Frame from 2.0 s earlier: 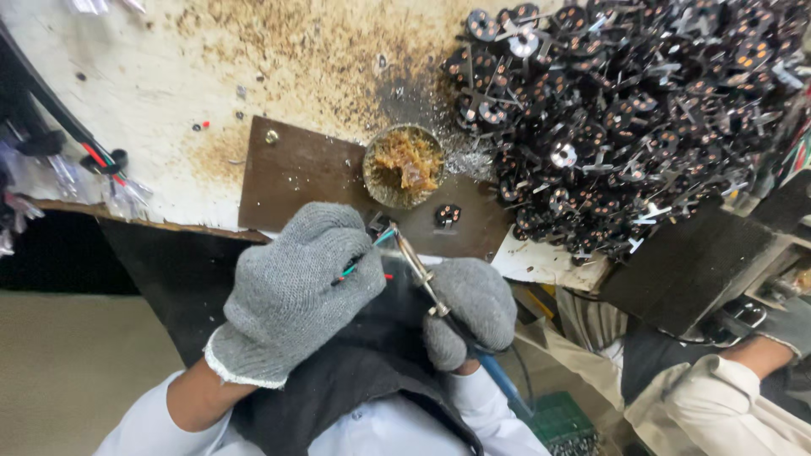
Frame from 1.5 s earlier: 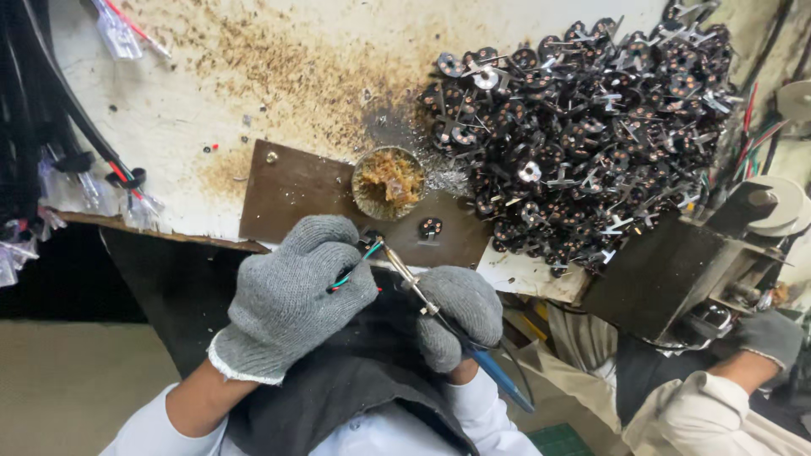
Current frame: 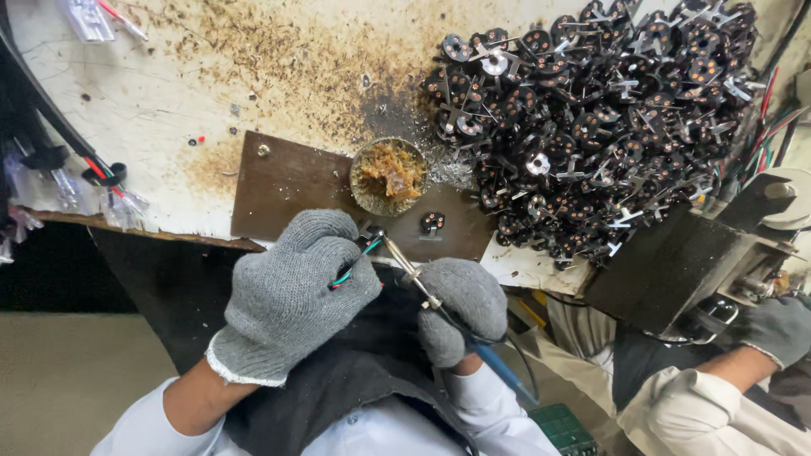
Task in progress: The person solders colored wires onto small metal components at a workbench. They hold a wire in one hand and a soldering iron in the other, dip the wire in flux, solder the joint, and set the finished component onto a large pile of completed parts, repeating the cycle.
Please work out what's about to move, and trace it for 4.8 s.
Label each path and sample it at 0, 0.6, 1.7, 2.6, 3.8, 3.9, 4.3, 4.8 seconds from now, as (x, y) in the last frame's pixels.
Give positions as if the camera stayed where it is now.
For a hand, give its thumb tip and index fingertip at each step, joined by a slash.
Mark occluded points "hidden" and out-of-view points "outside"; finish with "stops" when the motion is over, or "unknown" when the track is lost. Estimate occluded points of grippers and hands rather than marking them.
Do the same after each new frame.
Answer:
blue-handled soldering iron: (451, 319) (445, 315) (465, 262) (486, 301) (466, 294) (483, 287) (463, 276) (462, 294)
black cable with colored wires: (340, 280) (338, 274) (339, 271) (306, 262) (378, 291) (380, 285) (329, 233) (320, 279)
small round black switch component: (370, 233) (370, 233) (370, 233) (333, 217) (392, 266) (391, 271) (377, 231) (372, 262)
left hand: (368, 267)/(353, 252) (367, 261)/(351, 250) (363, 261)/(345, 256) (326, 239)/(312, 242) (382, 311)/(372, 295) (378, 298)/(368, 287) (358, 222)/(342, 220) (363, 257)/(350, 249)
right hand: (415, 313)/(422, 285) (417, 296)/(417, 277) (420, 236)/(446, 220) (463, 262)/(475, 262) (409, 285)/(469, 255) (429, 275)/(491, 248) (422, 257)/(463, 252) (390, 261)/(429, 246)

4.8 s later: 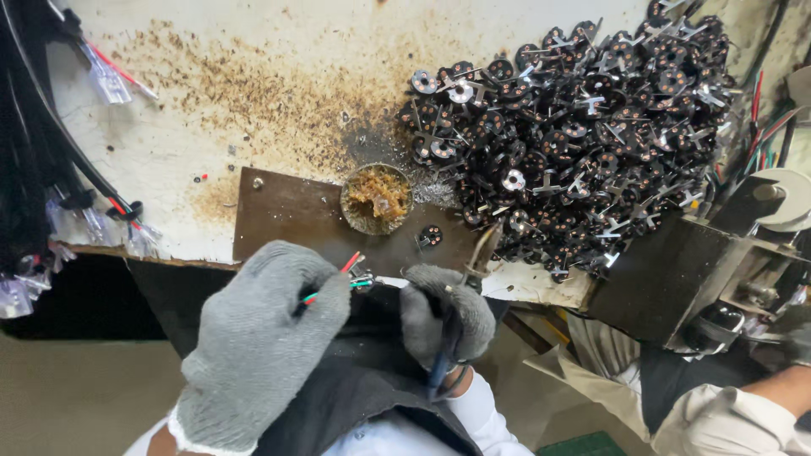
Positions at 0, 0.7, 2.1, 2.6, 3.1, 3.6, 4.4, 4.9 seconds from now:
blue-handled soldering iron: (459, 310) (410, 307) (458, 327) (456, 338) (451, 334) (469, 329) (457, 339) (450, 338)
black cable with colored wires: (314, 298) (353, 265) (356, 273) stops
small round black switch component: (362, 280) (370, 266) (364, 260) stops
left hand: (355, 275)/(342, 269) (349, 268)/(337, 258) (368, 276)/(348, 269) (364, 281)/(351, 272) (369, 280)/(357, 270) stops
right hand: (389, 280)/(424, 264) (378, 280)/(401, 279) (416, 310)/(418, 296) (416, 318)/(417, 295) (414, 319)/(421, 292) (416, 322)/(422, 294) (421, 327)/(423, 301) (415, 334)/(418, 302)

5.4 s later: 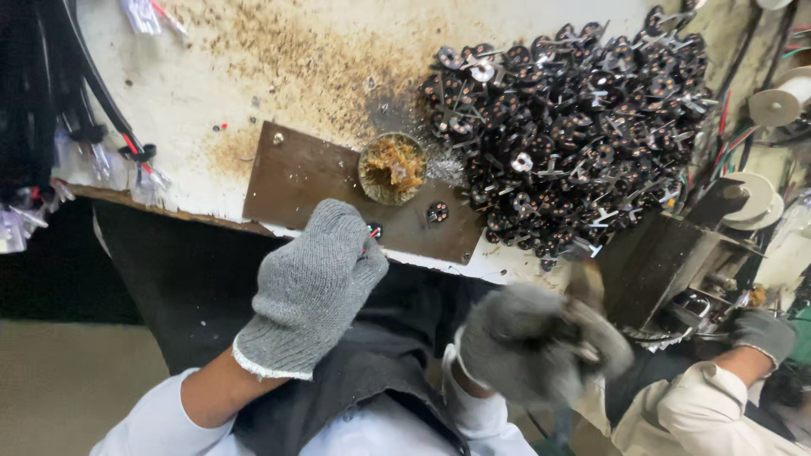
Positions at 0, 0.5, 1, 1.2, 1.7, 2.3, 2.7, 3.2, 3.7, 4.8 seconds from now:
blue-handled soldering iron: (573, 348) (461, 255) (465, 303) (459, 303) (496, 307) (440, 270) (497, 208) (484, 252) (461, 243) (430, 270)
black cable with colored wires: (366, 243) (306, 230) (368, 234) (365, 238) (363, 239) (304, 241) (319, 235) (321, 235) (324, 237) (234, 266)
small round black switch component: (374, 232) (323, 211) (375, 225) (372, 227) (370, 226) (320, 221) (334, 215) (336, 216) (340, 215) (274, 209)
small round black switch component: (437, 212) (432, 215) (400, 221) (400, 221) (400, 221) (397, 222) (378, 225) stops
left hand: (372, 248)/(358, 243) (328, 227)/(311, 222) (374, 243)/(358, 236) (375, 254)/(355, 240) (372, 248)/(353, 237) (326, 241)/(304, 237) (335, 235)/(315, 230) (338, 233)/(317, 227) (338, 236)/(321, 231) (247, 279)/(241, 250)
right hand: (486, 278)/(499, 257) (426, 242)/(435, 228) (422, 286)/(410, 276) (419, 293)/(416, 277) (471, 282)/(473, 272) (409, 247)/(415, 221) (476, 182)/(484, 158) (459, 204)/(464, 194) (427, 236)/(453, 226) (404, 249)/(408, 240)

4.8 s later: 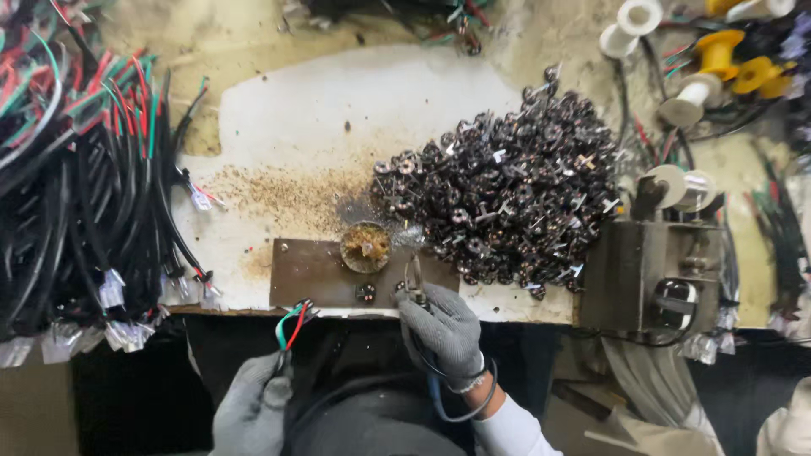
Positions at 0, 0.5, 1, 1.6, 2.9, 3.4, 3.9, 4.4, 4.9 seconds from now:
blue-handled soldering iron: (423, 323) (428, 313) (546, 206) (480, 296) (477, 314) (440, 315) (467, 335) (441, 313) (434, 310)
black cable with colored wires: hidden hidden hidden hidden hidden (206, 175) (182, 169) (238, 203) (242, 262)
left hand: (293, 370)/(287, 347) outside (450, 121)/(478, 81) (432, 387)/(437, 372) (196, 176)/(165, 154) (240, 168)/(197, 183) (175, 174)/(194, 185) (328, 246)/(327, 232) (336, 274)/(349, 263)
right hand: (401, 312)/(396, 301) (409, 275)/(409, 256) (544, 181)/(555, 154) (450, 289)/(451, 258) (451, 290)/(459, 267) (417, 298)/(423, 271) (434, 300)/(444, 269) (422, 314)/(466, 276) (407, 299)/(430, 268)

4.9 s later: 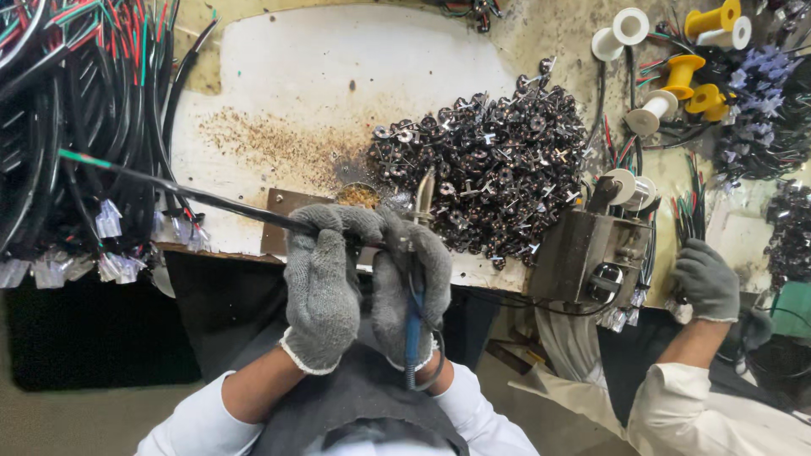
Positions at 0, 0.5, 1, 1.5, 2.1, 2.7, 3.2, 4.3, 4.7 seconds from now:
blue-handled soldering iron: (417, 272) (456, 278) (441, 268) (428, 272) (445, 277) (437, 280) (431, 310) (429, 295) (415, 332)
black cable with colored wires: (241, 209) (271, 213) (247, 221) (207, 230) (264, 222) (287, 222) (353, 312) (368, 316) (341, 293)
left hand: (332, 231)/(344, 222) (328, 238)/(343, 233) (324, 239)/(347, 244) (313, 253)/(324, 252) (302, 244)/(321, 244) (324, 242)/(343, 253) (359, 342)/(358, 322) (368, 333)/(369, 321) (353, 287)/(351, 280)
right hand: (392, 260)/(420, 235) (414, 249)/(412, 212) (424, 267)/(433, 221) (387, 271)/(420, 228) (406, 280)/(445, 249) (395, 284)/(402, 258) (407, 295)/(418, 284) (383, 308)/(416, 263) (387, 301)/(421, 269)

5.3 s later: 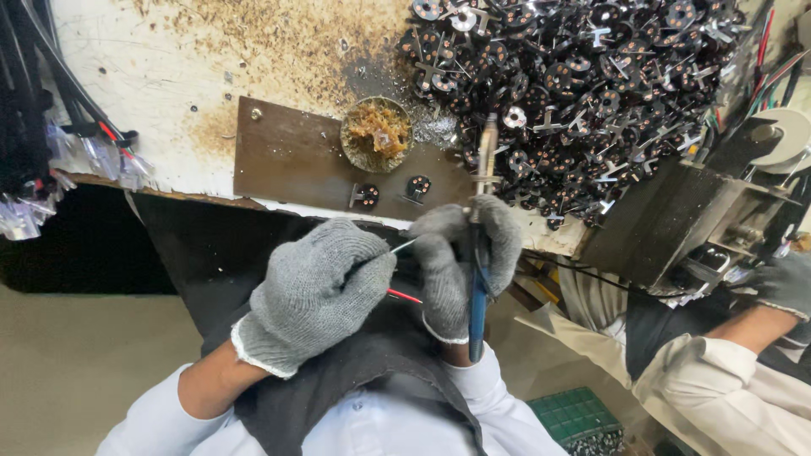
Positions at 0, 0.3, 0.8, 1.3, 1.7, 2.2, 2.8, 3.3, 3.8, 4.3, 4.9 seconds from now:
blue-handled soldering iron: (480, 247) (459, 241) (448, 246) (473, 270) (451, 289) (450, 292) (434, 288) (458, 286) (444, 285) (449, 288) (492, 243)
black cable with colored wires: (367, 266) (316, 197) (308, 216) (334, 227) (337, 234) (340, 238) (341, 234) (344, 237) (345, 234) stops
left hand: (381, 264)/(378, 254) (354, 166)/(347, 167) (336, 194)/(330, 192) (360, 220)/(348, 206) (361, 224)/(348, 211) (370, 229)/(353, 215) (369, 227)/(352, 216) (366, 226)/(351, 220) (369, 223)/(354, 215) (371, 223)/(355, 217) (369, 218)/(353, 209)
right hand: (429, 233)/(488, 201) (415, 216)/(433, 204) (399, 217)/(413, 213) (418, 248)/(426, 235) (420, 269)/(425, 252) (418, 275)/(424, 258) (420, 274)/(424, 251) (423, 267)/(430, 248) (407, 278)/(414, 261) (416, 268)/(414, 252) (451, 243)/(451, 232)

